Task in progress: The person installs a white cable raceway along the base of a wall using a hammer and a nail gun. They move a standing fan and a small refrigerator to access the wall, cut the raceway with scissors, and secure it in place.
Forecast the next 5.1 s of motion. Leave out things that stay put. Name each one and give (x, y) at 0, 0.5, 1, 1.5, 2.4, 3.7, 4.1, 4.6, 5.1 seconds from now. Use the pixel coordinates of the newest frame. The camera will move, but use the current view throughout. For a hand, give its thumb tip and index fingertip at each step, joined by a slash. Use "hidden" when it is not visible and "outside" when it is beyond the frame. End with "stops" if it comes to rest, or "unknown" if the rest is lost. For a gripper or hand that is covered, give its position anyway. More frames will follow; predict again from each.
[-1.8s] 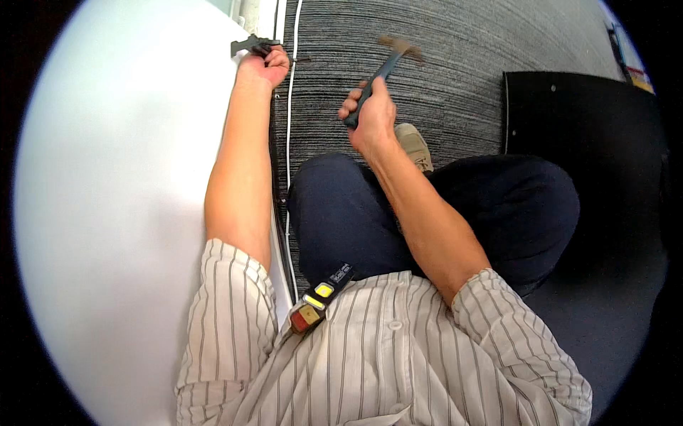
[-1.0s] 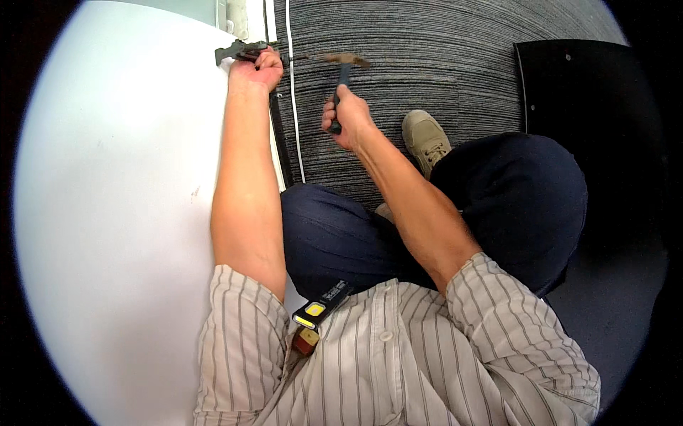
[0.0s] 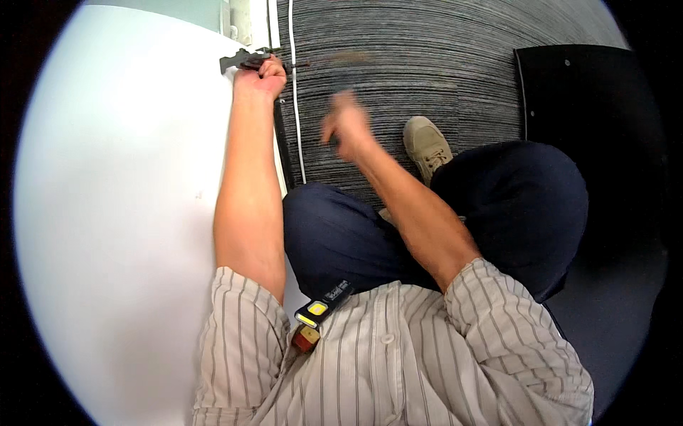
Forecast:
claw hammer with blue handle: (343, 85) (371, 78) (372, 72) (415, 74) (412, 94) (408, 78) (403, 82) (405, 77) (412, 72)
silver manual nail gun: (246, 62) (244, 63) (251, 60) (327, 85) (288, 107) (224, 238) (215, 253) (270, 185) (241, 154)
left hand: (250, 53)/(259, 56) (249, 56)/(256, 59) (259, 56)/(278, 54) (323, 63)/(331, 71) (303, 102)/(289, 76) (194, 211)/(238, 178) (174, 225)/(216, 175) (264, 169)/(284, 163) (235, 148)/(254, 135)
right hand: (386, 85)/(363, 90) (369, 81)/(351, 91) (366, 81)/(354, 94) (404, 89)/(417, 96) (419, 92)/(421, 93) (405, 63)/(402, 59) (402, 69)/(403, 65) (410, 65)/(408, 59) (423, 59)/(423, 54)

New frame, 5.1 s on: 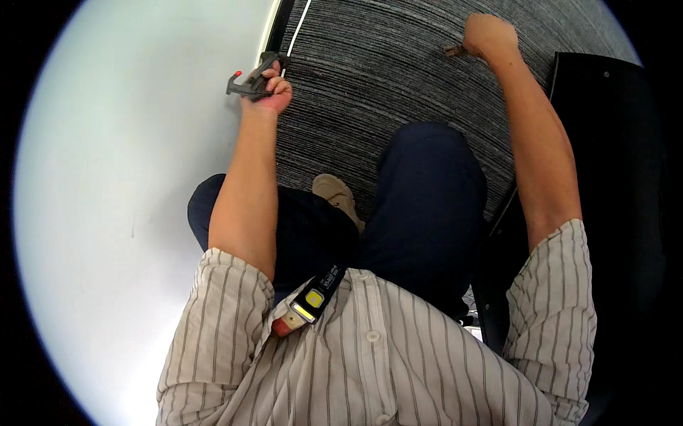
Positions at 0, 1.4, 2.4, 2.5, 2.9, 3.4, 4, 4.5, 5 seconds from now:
claw hammer with blue handle: (461, 48) (464, 50) (365, 107) (365, 111) (372, 107) (386, 98) (329, 88) (403, 112) (354, 98)
silver manual nail gun: (257, 78) (242, 48) (256, 44) (256, 44) (253, 45) (252, 46) (246, 54) stops
left hand: (254, 70)/(276, 62) (251, 45)/(274, 46) (262, 43)/(265, 44) (263, 43)/(266, 44) (259, 44)/(263, 44) (259, 44)/(263, 44) (249, 46)/(255, 50) (252, 50)/(258, 55) (242, 52)/(251, 57)
right hand: (476, 39)/(478, 35) (474, 65)/(478, 63) (361, 112)/(351, 114) (360, 111)/(351, 113) (380, 104)/(364, 114) (379, 94)/(355, 100) (339, 90)/(320, 103) (380, 104)/(353, 107) (360, 98)/(339, 109)

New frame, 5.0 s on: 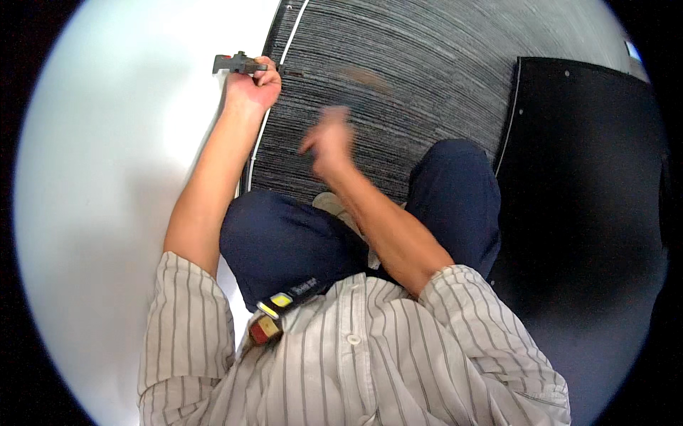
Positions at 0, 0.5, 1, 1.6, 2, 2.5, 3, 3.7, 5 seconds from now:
claw hammer with blue handle: (347, 109) (335, 103) (419, 122) (360, 103) (348, 107) (373, 98) (341, 101) (337, 96) (429, 80)
silver manual nail gun: (240, 65) (234, 69) (238, 69) (237, 71) (231, 70) (230, 69) (225, 66) (221, 70) (273, 235)
left hand: (232, 61)/(245, 65) (239, 62)/(245, 67) (242, 61)/(251, 65) (245, 65)/(252, 66) (238, 61)/(249, 65) (240, 63)/(249, 61) (224, 58)/(241, 64) (232, 60)/(251, 66) (280, 240)/(275, 241)
right hand: (354, 108)/(332, 120) (335, 106)/(316, 125) (396, 114)/(369, 116) (364, 106)/(347, 119) (349, 111)/(334, 124) (362, 97)/(348, 108) (350, 101)/(334, 111) (330, 96)/(314, 110) (433, 69)/(437, 63)

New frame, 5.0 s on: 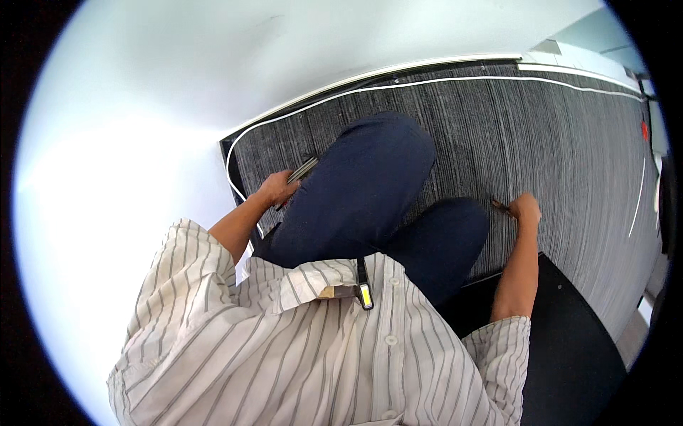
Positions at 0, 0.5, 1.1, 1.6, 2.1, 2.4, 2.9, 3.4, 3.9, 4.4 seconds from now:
claw hammer with blue handle: (507, 209) (502, 195) (508, 176) (504, 174) (499, 171) (501, 172) (502, 178) (491, 227) (566, 250) (636, 210)
silver manual nail gun: (299, 174) (286, 200) (350, 126) (438, 40) (460, 99) (478, 101) (450, 124) (441, 92) hidden hidden
left hand: (301, 183)/(292, 179) (290, 209)/(280, 207) (286, 159)/(286, 156) (424, 48)/(420, 31) (454, 102)/(449, 91) (465, 106)/(458, 94) (446, 132)/(434, 124) (436, 102)/(418, 85) (293, 49)/(259, 43) (603, 65)/(580, 47)
right hand: (517, 206)/(522, 205) (511, 196)/(517, 196) (510, 179)/(514, 180) (508, 171)/(508, 172) (505, 171)/(507, 176) (501, 181)/(501, 184) (496, 188)/(501, 190) (476, 243)/(471, 254) (565, 256)/(550, 262) (636, 221)/(625, 231)

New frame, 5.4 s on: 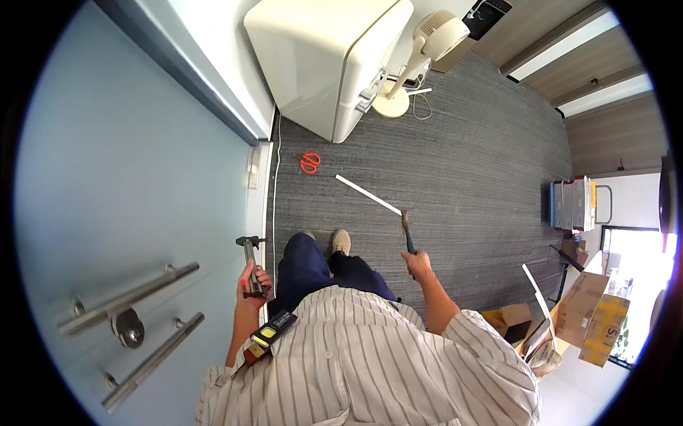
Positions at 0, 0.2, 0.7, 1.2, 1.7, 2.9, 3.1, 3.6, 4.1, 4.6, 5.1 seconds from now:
claw hammer with blue handle: (409, 239) (428, 179) (455, 104) (410, 95) (409, 118) (442, 175) (444, 173) (455, 174) (455, 183) (459, 172) (463, 174)
silver manual nail gun: (252, 266) (252, 220) (257, 121) (348, 126) (413, 118) (453, 181) (457, 181) (463, 183) (462, 191) (466, 181) (469, 183)
cream standing fan: (417, 60) (417, 60) (417, 60) (417, 60) (417, 60) (428, 60) (440, 64) (480, 87) (505, 110) (517, 122) (522, 128)
left hand: (248, 260)/(255, 271) (253, 215)/(259, 224) (252, 117)/(269, 105) (341, 122)/(350, 121) (417, 118)/(423, 119) (456, 173)/(460, 175) (459, 174)/(462, 175) (468, 177)/(470, 179) (467, 186)/(469, 189) (472, 180)/(473, 182) (473, 182)/(475, 186)
right hand: (406, 255)/(410, 261) (419, 201)/(422, 207) (446, 96)/(445, 108) (406, 95)/(405, 102) (405, 122)/(411, 136) (414, 82)/(416, 79) (425, 89)/(426, 87) (461, 105)/(463, 105) (488, 117)/(490, 121) (499, 126)/(501, 132) (502, 131)/(503, 135)

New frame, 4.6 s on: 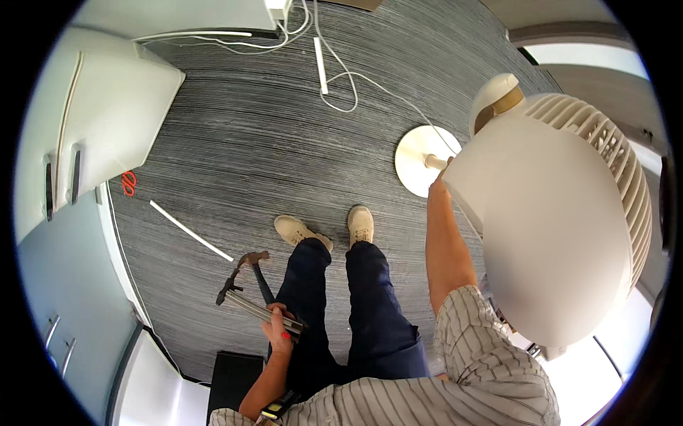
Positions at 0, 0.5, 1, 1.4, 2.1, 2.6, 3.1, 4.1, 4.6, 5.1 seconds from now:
claw hammer with blue handle: (261, 280) (273, 283) (295, 288) (299, 296) (271, 290) hidden hidden (285, 289) (283, 291) (279, 287)
silver manual nail gun: (259, 311) (269, 311) (290, 312) (287, 319) (242, 307) (235, 353) (325, 390) (273, 310) (279, 320) (272, 312)
cream standing fan: (496, 183) (503, 200) (482, 217) (483, 210) (497, 217) (497, 217) (497, 217) (497, 217) (497, 217) (500, 213)
left hand: (276, 309)/(284, 308) (284, 308)/(291, 310) (302, 309)/(311, 313) (301, 318)/(313, 321) (251, 302)/(263, 314) (242, 353)/(236, 362) (328, 410)/(319, 416) (289, 314)/(290, 317) (296, 320)/(298, 321) (289, 310)/(292, 314)
right hand: (454, 162)/(456, 171) (459, 171)/(460, 178) (444, 176)/(443, 184) (445, 178)/(449, 184) (439, 322)/(435, 319) (438, 327)/(432, 326) (473, 306)/(466, 306) (431, 288)/(433, 282) (470, 217)/(487, 218) (475, 209)/(492, 211)

